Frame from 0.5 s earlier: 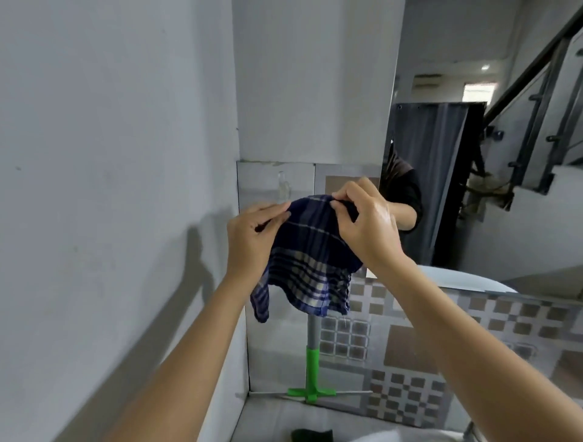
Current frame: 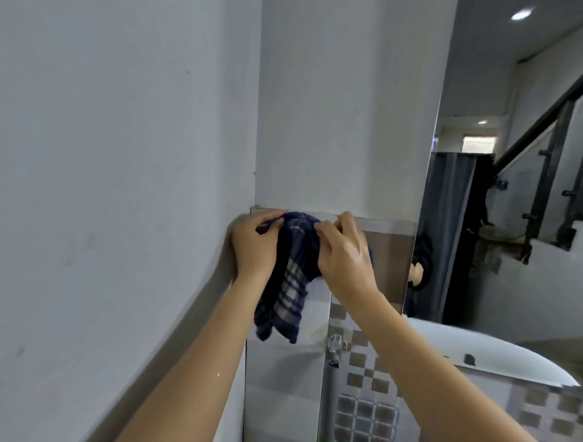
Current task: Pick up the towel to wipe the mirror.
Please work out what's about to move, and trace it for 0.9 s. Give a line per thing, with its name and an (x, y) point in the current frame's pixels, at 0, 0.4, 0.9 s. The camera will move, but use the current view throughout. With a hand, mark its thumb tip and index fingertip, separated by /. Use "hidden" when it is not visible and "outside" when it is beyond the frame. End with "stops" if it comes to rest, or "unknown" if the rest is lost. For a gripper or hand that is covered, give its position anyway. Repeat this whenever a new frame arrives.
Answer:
blue plaid towel: (291, 271) (297, 283) (299, 283)
left hand: (279, 219)/(286, 210) (290, 245)/(291, 226) (291, 265)/(294, 245)
right hand: (330, 237)/(321, 233) (307, 237)/(307, 229) (310, 258)/(308, 249)

